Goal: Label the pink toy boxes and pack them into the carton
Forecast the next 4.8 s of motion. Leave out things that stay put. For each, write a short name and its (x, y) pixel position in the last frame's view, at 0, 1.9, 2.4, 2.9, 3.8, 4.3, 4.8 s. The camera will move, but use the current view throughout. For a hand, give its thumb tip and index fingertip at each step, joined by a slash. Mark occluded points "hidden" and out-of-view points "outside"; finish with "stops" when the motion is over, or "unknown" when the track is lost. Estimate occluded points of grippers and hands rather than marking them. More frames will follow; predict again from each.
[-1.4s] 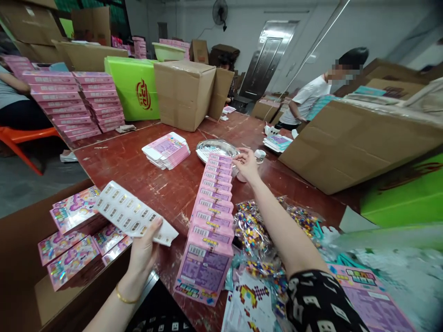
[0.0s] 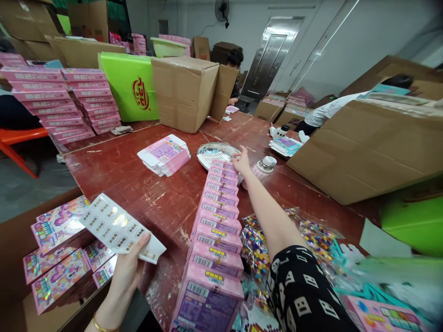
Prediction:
white sheet of label stickers: (122, 229) outside stops
row of pink toy boxes: (216, 240) hidden (217, 271) (211, 302) (208, 292) (205, 302) (177, 243)

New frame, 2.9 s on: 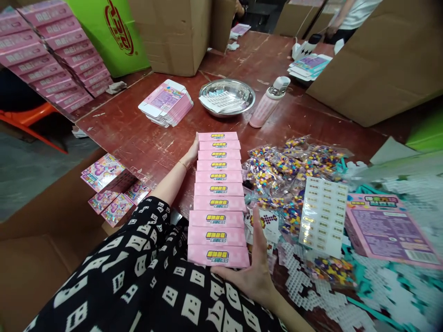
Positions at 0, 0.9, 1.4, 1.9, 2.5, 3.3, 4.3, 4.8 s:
row of pink toy boxes: (219, 196) (220, 200) (216, 197) (192, 170) (188, 172) (190, 171) (191, 168) (205, 162)
left hand: (197, 132)/(217, 140) (201, 133)/(218, 140) (193, 135)/(210, 141) (158, 124)/(158, 135) (151, 122)/(157, 134) (148, 125)/(155, 134) (123, 112)/(152, 134) unknown

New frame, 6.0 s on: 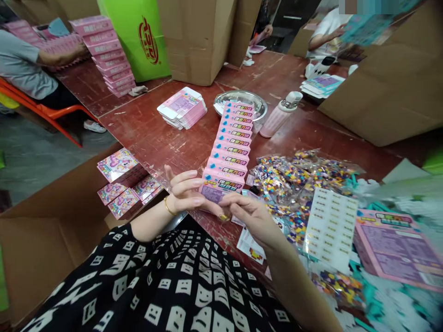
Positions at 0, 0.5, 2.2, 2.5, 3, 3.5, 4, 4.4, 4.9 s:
white sheet of label stickers: (331, 228) (331, 228) (331, 228) (331, 226) (318, 224) (280, 251) (258, 204) (219, 181) (209, 179)
left hand: (214, 182)/(198, 172) (218, 203)/(220, 197) (216, 191)/(208, 174) (240, 205)/(249, 196) (282, 221)/(267, 216) (231, 214)/(210, 164) (203, 169)/(210, 177) (236, 189)/(226, 180) (226, 182)/(216, 172)
right hand: (229, 203)/(221, 206) (246, 186)/(240, 187) (356, 238)/(384, 241) (323, 230)/(354, 232) (324, 230)/(332, 208) (299, 240)/(293, 228) (294, 220)/(285, 222) (267, 220)/(268, 193) (259, 200)/(254, 200)

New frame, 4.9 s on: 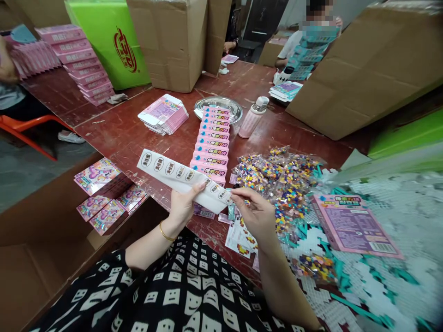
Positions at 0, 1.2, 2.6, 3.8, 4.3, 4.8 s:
white sheet of label stickers: (186, 181) (178, 177) (140, 173) (151, 171) (156, 173) (180, 181)
left hand: (204, 182)/(195, 174) (200, 180)/(194, 173) (157, 171)/(150, 167) (165, 169)/(159, 165) (171, 171)/(166, 167) (183, 173)/(179, 170)
right hand: (235, 196)/(231, 197) (215, 188)/(248, 159) (206, 167)/(212, 143) unknown

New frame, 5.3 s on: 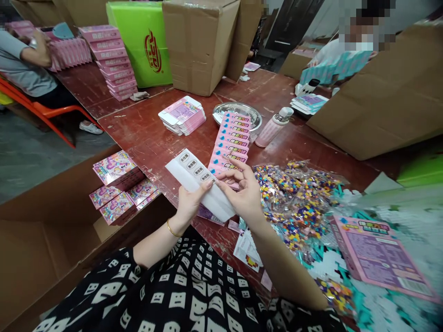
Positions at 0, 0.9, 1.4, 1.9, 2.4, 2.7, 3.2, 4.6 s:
white sheet of label stickers: (201, 184) (193, 176) (190, 183) (187, 180) (188, 179) (195, 182) (217, 198) (228, 202)
left hand: (212, 180)/(208, 176) (197, 168)/(195, 167) (183, 166)/(181, 164) (181, 165)/(178, 163) (182, 164)/(179, 162) (191, 169)/(190, 169) (211, 182)/(207, 183) (223, 190)/(221, 195)
right hand: (219, 181)/(228, 158) (207, 174)/(212, 159) (237, 142)/(245, 125) (233, 143)/(236, 129) (234, 139)/(236, 135) (231, 142)/(230, 143) (225, 189)/(226, 195) (232, 192)/(238, 168)

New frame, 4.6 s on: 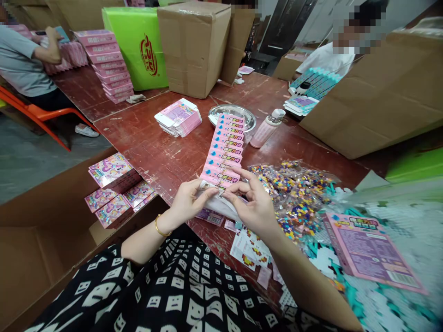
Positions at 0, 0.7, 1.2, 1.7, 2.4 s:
white sheet of label stickers: (221, 201) (222, 214) (218, 197) (219, 197) (226, 195)
left hand: (217, 189)/(215, 195) (198, 180)/(195, 189) (197, 169)/(194, 180) (196, 169)/(194, 181) (210, 173)/(212, 180)
right hand: (225, 191)/(231, 167) (238, 129)/(245, 116) (229, 133)/(232, 120) unknown

